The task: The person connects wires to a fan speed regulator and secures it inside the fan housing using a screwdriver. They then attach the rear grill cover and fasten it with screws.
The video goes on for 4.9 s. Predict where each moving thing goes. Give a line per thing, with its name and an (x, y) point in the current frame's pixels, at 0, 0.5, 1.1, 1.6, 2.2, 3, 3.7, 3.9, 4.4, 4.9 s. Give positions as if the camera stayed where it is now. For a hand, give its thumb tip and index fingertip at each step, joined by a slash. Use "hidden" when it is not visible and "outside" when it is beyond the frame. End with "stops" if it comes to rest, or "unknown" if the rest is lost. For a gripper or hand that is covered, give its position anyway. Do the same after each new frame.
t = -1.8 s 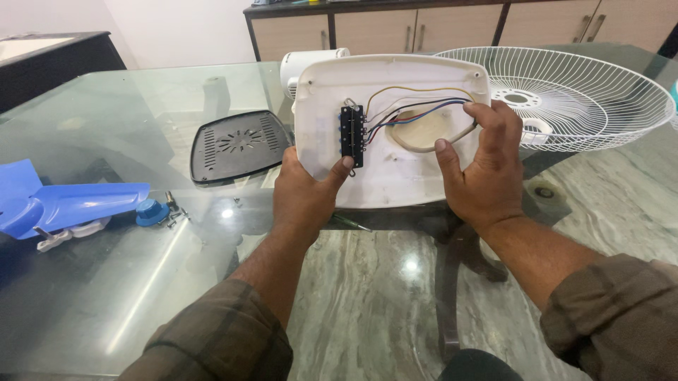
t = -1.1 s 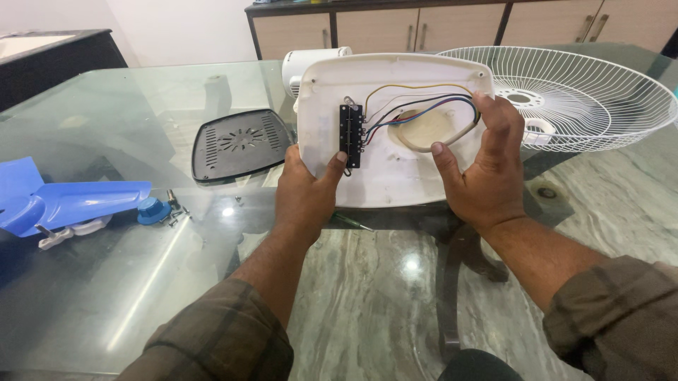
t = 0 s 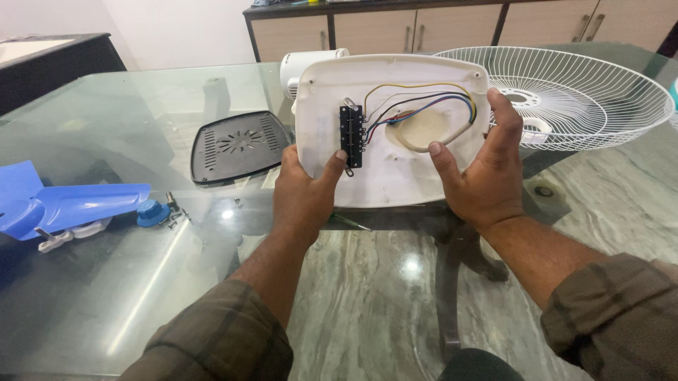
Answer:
white fan base with switch and wires: (391, 130) (385, 126) (385, 126) (385, 126) (385, 126) (385, 126) (403, 124) (425, 126) (451, 121) (427, 122)
green screwdriver: (347, 221) (347, 221) (347, 221) (318, 208) (308, 244) (360, 185) (507, 124) (526, 117) (538, 113) (518, 125)
left hand: (342, 155)/(311, 151) (303, 138)/(269, 137) (214, 213)/(204, 208) (279, 255)/(276, 230) (263, 216)/(250, 194) (241, 212)/(246, 208) (314, 169)/(330, 183) (351, 187)/(367, 202) (360, 211)/(354, 229) (135, 209)/(133, 208)
right hand: (435, 148)/(493, 96) (447, 143)/(518, 94) (342, 234)/(348, 217) (343, 239)/(353, 228) (358, 238)/(350, 235) (374, 191)/(378, 192) (514, 135)/(487, 146) (534, 127)/(511, 134) (544, 125)/(523, 128) (523, 136)/(503, 142)

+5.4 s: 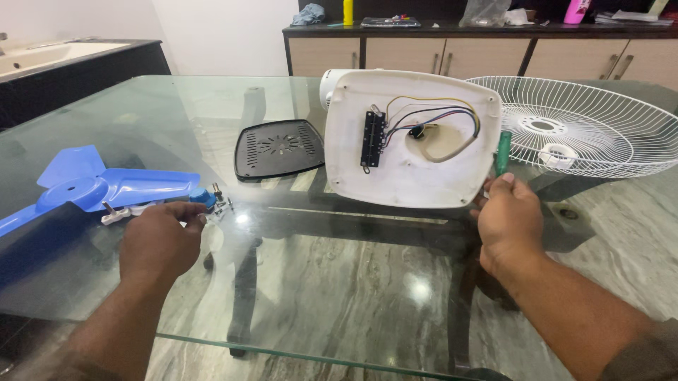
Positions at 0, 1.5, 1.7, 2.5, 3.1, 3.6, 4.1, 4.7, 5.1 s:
green screwdriver: (502, 162) (396, 204) (397, 206) (397, 205) (418, 235) (376, 208) (364, 209) (371, 209) (380, 213)
small metal screw: (273, 209) (273, 209) hidden hidden hidden (346, 189) (345, 192) (348, 192) (352, 196)
left hand: (201, 219)/(203, 210) (204, 199)/(191, 196) (272, 223)/(263, 210) (272, 211)/(275, 210) (356, 198)/(362, 211) (330, 185)/(337, 182) (333, 191)/(339, 183) (336, 193)/(342, 185) (339, 196)/(342, 189)
right hand: (507, 174)/(481, 180) (406, 213)/(415, 228) (407, 214)/(404, 216) (399, 222)/(398, 203) (409, 235)/(406, 223) (390, 213)/(377, 201) (383, 220)/(363, 209) (392, 215)/(371, 208) (403, 207)/(377, 207)

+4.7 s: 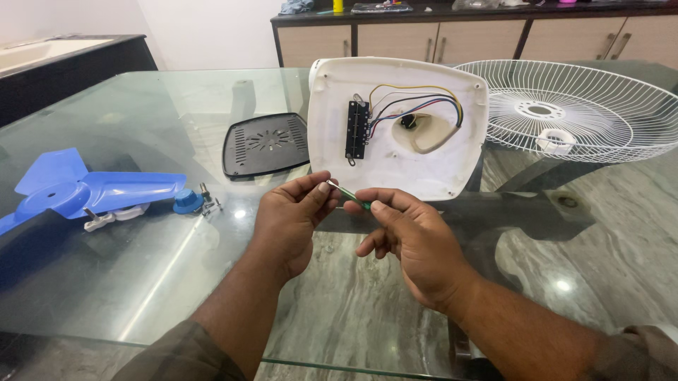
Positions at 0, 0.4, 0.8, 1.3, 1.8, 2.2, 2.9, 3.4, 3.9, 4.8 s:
white fan base with switch and wires: (397, 128) (397, 128) (397, 128) (397, 128) (397, 128) (397, 128) (395, 129) (411, 142) (410, 137) (406, 136)
green screwdriver: (358, 200) (368, 203) (375, 205) (375, 204) (394, 192) (392, 194) (392, 189) (421, 176) (406, 171) (400, 172)
small metal screw: (327, 182) (331, 185) (331, 187) (332, 185) (367, 209) (365, 215) hidden hidden (369, 182) (364, 185)
left hand: (323, 184)/(330, 176) (326, 188)/(329, 180) (328, 190)/(330, 183) (328, 188)/(330, 180) (362, 210)/(367, 209) (363, 213)/(368, 213) (339, 176)/(323, 163) (356, 196)/(331, 173) (365, 188)/(337, 179) (363, 185)/(335, 181)
right hand: (380, 205)/(358, 198) (391, 196)/(364, 197) (413, 177)/(370, 200) (408, 181)/(369, 198) (369, 219)/(364, 205) (368, 216)/(368, 217) (375, 205)/(375, 208) (386, 185)/(390, 187) (374, 190)/(378, 192) (369, 185)/(371, 187)

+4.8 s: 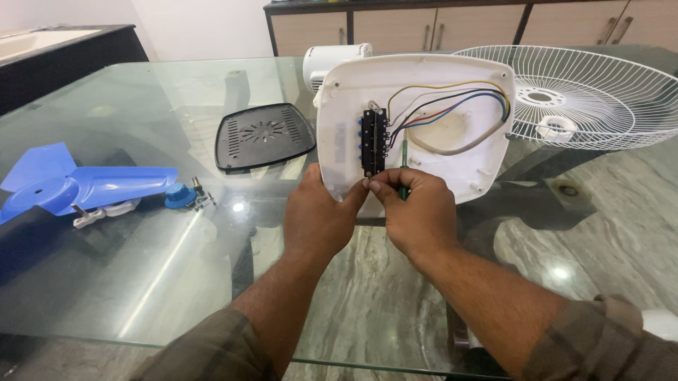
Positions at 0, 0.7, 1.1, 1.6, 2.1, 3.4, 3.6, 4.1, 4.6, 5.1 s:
green screwdriver: (405, 168) (405, 168) (404, 167) (405, 167) (406, 166) (416, 171) (421, 181) (401, 204) stops
left hand: (366, 183)/(338, 179) (369, 183)/(337, 180) (379, 192)/(330, 179) (371, 187)/(328, 181) (373, 188)/(331, 180) (369, 184)/(332, 180) stops
right hand: (373, 182)/(374, 184) (375, 181)/(380, 182) (372, 179)/(376, 183) (374, 179)/(378, 183) (374, 178)/(378, 186) (407, 195)/(396, 189) (420, 205)/(427, 169) (398, 214)/(400, 200) stops

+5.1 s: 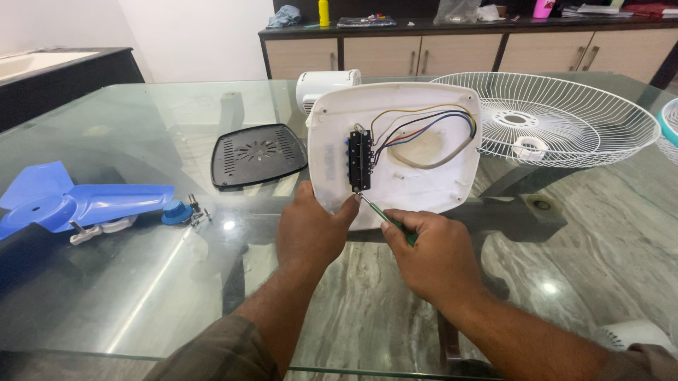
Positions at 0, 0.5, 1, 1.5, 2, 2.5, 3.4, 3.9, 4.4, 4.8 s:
green screwdriver: (389, 220) (388, 218) (388, 217) (378, 206) (380, 207) (380, 205) (380, 214) (379, 215) (381, 206) (383, 216)
left hand: (356, 199)/(324, 198) (357, 198)/(325, 192) (357, 199)/(324, 196) (358, 197)/(325, 195) (353, 201)/(326, 194) (348, 207)/(321, 195) (348, 207)/(320, 198) (349, 211)/(321, 199) stops
right hand: (384, 226)/(385, 217) (384, 225)/(388, 201) (385, 223)/(393, 217) (384, 208)/(391, 221) (381, 215)/(389, 216) (384, 214)/(392, 211) (377, 221)/(380, 220) (379, 218)/(381, 221) (384, 212)/(392, 217) (379, 210)/(376, 217)

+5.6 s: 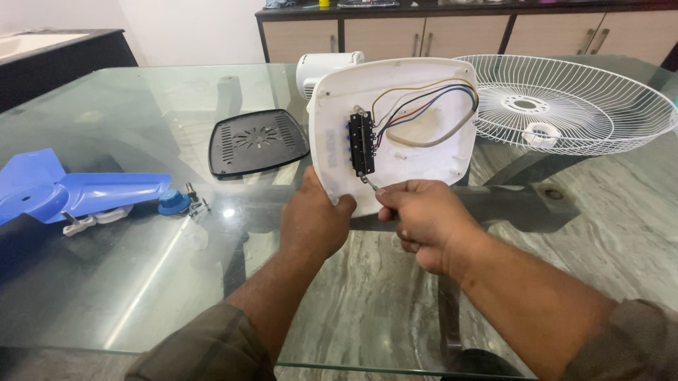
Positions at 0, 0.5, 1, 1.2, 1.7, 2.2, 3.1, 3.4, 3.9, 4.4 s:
green screwdriver: (382, 196) (384, 192) (380, 185) (381, 187) (380, 197) (381, 196) (380, 194) (378, 196) (504, 133) (454, 126)
left hand: (348, 198)/(323, 178) (349, 198)/(323, 184) (351, 199)/(323, 176) (352, 199)/(323, 182) (349, 197)/(321, 183) (350, 199)/(321, 184) (347, 198)/(322, 181) (347, 199)/(323, 181) (330, 173)/(317, 168) (326, 187)/(312, 172)
right hand: (381, 192)/(379, 199) (379, 196)/(385, 193) (380, 188)/(385, 200) (381, 189)/(384, 199) (382, 204)/(386, 210) (383, 202)/(387, 208) (382, 200)/(388, 204) (382, 195)/(388, 200) (445, 145)/(477, 142) (438, 139)/(458, 144)

